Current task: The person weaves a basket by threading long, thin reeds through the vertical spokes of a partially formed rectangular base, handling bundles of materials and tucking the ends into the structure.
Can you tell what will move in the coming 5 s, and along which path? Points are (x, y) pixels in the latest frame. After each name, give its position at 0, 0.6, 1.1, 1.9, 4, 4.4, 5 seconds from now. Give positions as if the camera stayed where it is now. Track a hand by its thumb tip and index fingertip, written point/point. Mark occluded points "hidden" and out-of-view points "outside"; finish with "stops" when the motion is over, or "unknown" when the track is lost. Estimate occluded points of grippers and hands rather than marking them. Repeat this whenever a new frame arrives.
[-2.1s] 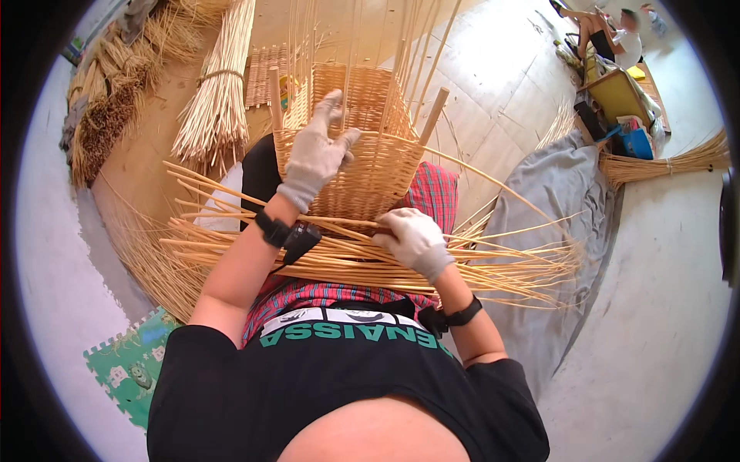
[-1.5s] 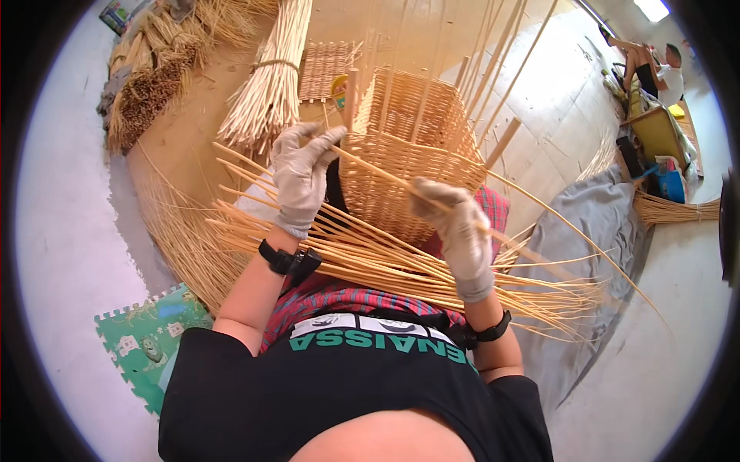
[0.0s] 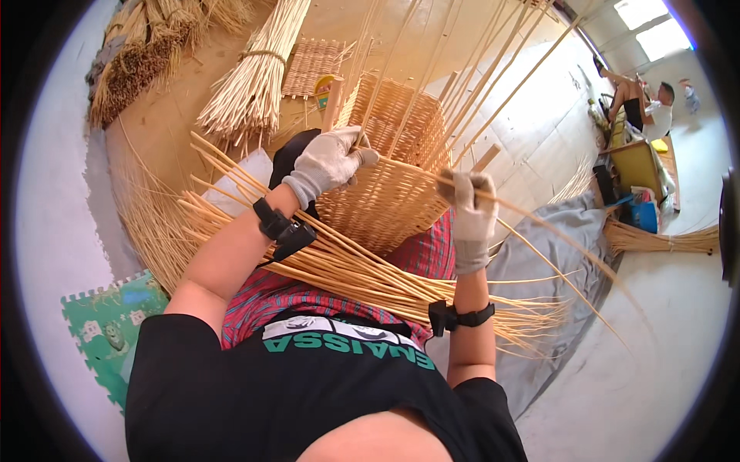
rectangular wicker basket: (384, 167) (392, 169) (385, 173) (389, 177) (377, 167) (375, 165) (417, 155)
loose bundle of long reeds: (364, 277) (364, 277) (364, 277) (364, 277) (362, 273) (379, 289) (379, 289)
long thin reed: (503, 202) (520, 227) (543, 245) (556, 226) (218, 168) stops
left hand: (376, 149)/(366, 153) (393, 143)/(381, 142) (439, 177)/(430, 167) (455, 200)/(482, 165) (393, 268)/(397, 263) (449, 228)/(472, 205) (443, 64)/(439, 12)
right hand: (459, 175)/(458, 177) (500, 200)/(511, 193) (522, 224)/(525, 222) (548, 212)/(551, 201) unknown

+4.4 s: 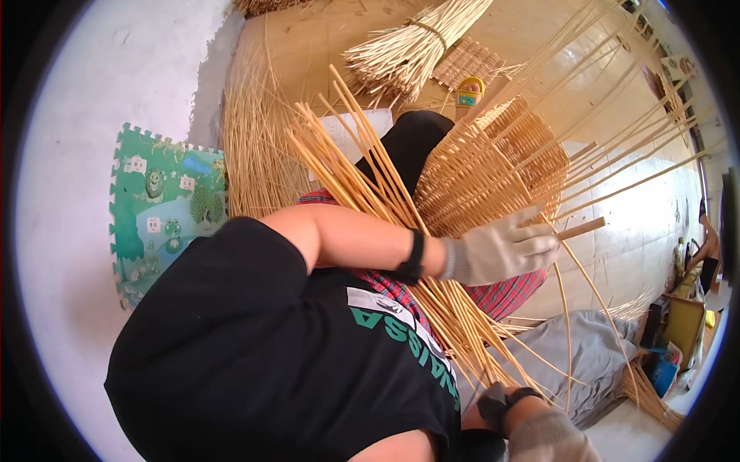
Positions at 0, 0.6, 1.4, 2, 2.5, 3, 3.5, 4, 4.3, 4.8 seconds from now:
rectangular wicker basket: (495, 171) (533, 186) (496, 181) (508, 184) (501, 183) (508, 182) (508, 178) (507, 179) (513, 181) (507, 179)
long thin reed: hidden hidden hidden (559, 254) (593, 291) (586, 320) (587, 311) (585, 267) (592, 292) (602, 294)
left hand: (531, 265)/(562, 255) (598, 116)/(612, 69) (462, 94)/(459, 78) (485, 165)/(499, 173) (534, 192)/(549, 172) (548, 191)/(566, 175) (561, 213)/(569, 204) (550, 231)/(551, 229) (566, 249)/(595, 226) (555, 247)/(588, 232)

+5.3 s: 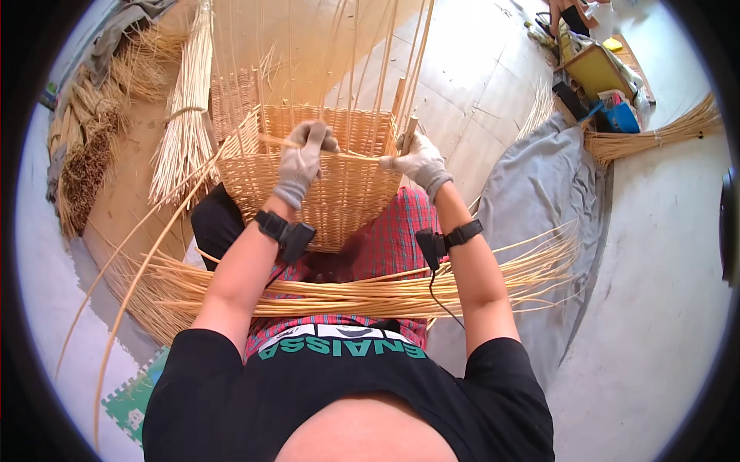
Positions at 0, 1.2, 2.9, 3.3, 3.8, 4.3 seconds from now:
rectangular wicker basket: (312, 173) (294, 184) (307, 179) (300, 181) (308, 175) (308, 172)
long thin reed: hidden (454, 169) (456, 160) (506, 192) stops
long thin reed: hidden hidden hidden (412, 157) (458, 178) (363, 60)
left hand: (320, 123)/(328, 130) (280, 191)/(283, 178) (338, 147)/(341, 141) (280, 187)/(278, 183) (291, 163)/(286, 133) (338, 144)/(336, 155)
right hand: (378, 160)/(392, 146) (491, 172)/(491, 169) (376, 224)/(375, 220) (403, 194)/(406, 184) (423, 166)/(429, 163) (355, 74)/(365, 46)

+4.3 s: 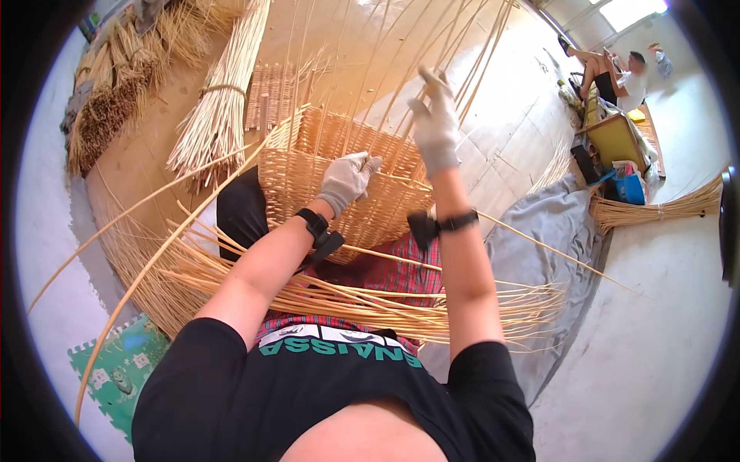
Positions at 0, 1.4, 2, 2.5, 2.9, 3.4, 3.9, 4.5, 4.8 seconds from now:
rectangular wicker basket: (345, 182) (342, 182) (346, 184) (341, 182) (346, 176) (332, 181) (343, 179) (329, 178) (338, 178)
long thin reed: (425, 92) (490, 201) (420, 188) (396, 163) hidden hidden hidden hidden hidden
long thin reed: hidden hidden hidden hidden (394, 259) (407, 229) (431, 211) (373, 157) (395, 95)
left hand: (381, 164)/(374, 173) (416, 177)/(412, 175) (431, 203)/(435, 165) (402, 121)/(399, 127) (384, 254)/(394, 223) (347, 215)/(340, 203) (314, 165)/(311, 138) (350, 161)/(342, 168) (358, 157)/(351, 171)
right hand: (418, 105)/(433, 81) (507, 179)/(514, 172) (398, 210)/(412, 188) (415, 176)/(435, 171) (432, 165)/(445, 167) (389, 212)/(391, 195) (417, 187)/(419, 190) (392, 141)/(399, 120) (403, 87)/(432, 76)

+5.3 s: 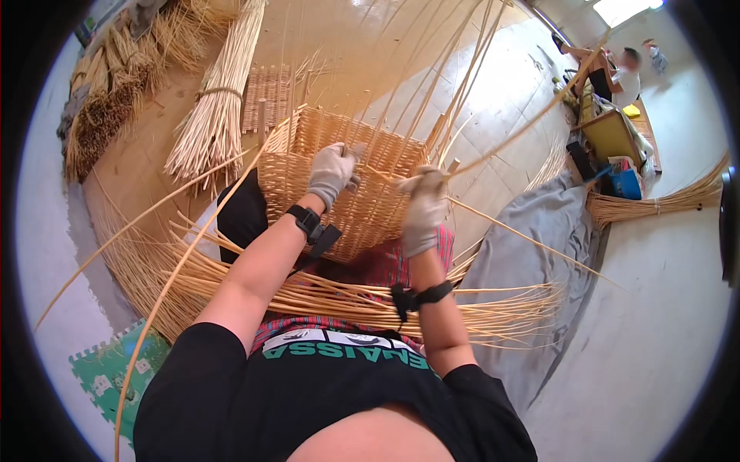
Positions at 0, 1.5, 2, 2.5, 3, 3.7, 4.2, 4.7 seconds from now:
long thin reed: (497, 150) (523, 211) stops
long thin reed: hidden (389, 194) (432, 207) (450, 184) (380, 158) (472, 160) (499, 180) (477, 147)
left hand: (365, 149)/(357, 158) (260, 184)/(266, 182) (298, 169)/(291, 132) (338, 161)/(329, 159) (339, 151)/(329, 163) (381, 158)/(373, 165) (383, 159)/(376, 146) (424, 172)/(420, 175)
right hand: (430, 175)/(425, 174) (408, 220)/(413, 217) (436, 193)/(433, 195) (425, 176)/(427, 168) (394, 152)/(393, 142) (437, 156)/(446, 148) (455, 179)/(456, 174) (467, 143)/(478, 141)

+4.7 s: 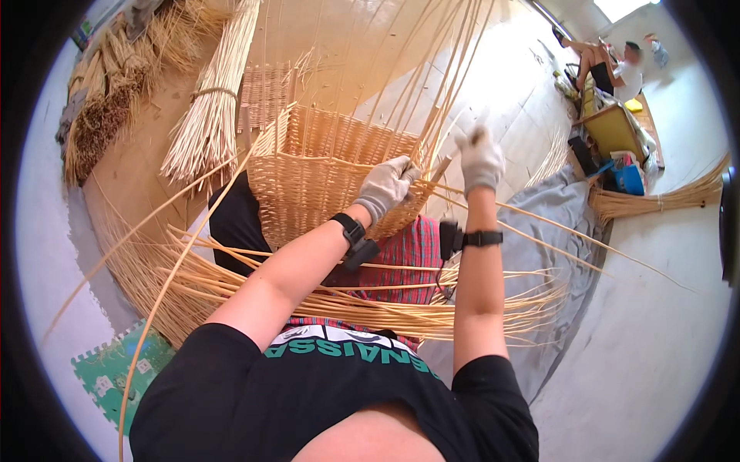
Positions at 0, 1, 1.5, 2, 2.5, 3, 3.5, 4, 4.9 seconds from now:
long thin reed: (171, 275) (171, 275) (110, 117) (142, 270) stops
long thin reed: (468, 144) (498, 147) stops
long thin reed: hidden (415, 187) (432, 204) (439, 168) (463, 141) (315, 30) (451, 138) (416, 143) (505, 170)
left hand: (416, 170)/(412, 173) (244, 188)/(238, 179) (259, 136)/(242, 149) (256, 153)/(252, 141) (290, 134)/(289, 129) (302, 135)/(293, 147) (312, 133)/(295, 141) (349, 143)/(341, 153) (359, 117)/(340, 108)
right hand: (460, 140)/(472, 137) (382, 180)/(388, 179) (387, 182)/(393, 187) (377, 157)/(384, 162) (375, 145)/(383, 147) (313, 59)/(317, 25) (383, 151)/(383, 146) (389, 133)/(401, 123) (452, 158)/(460, 156)

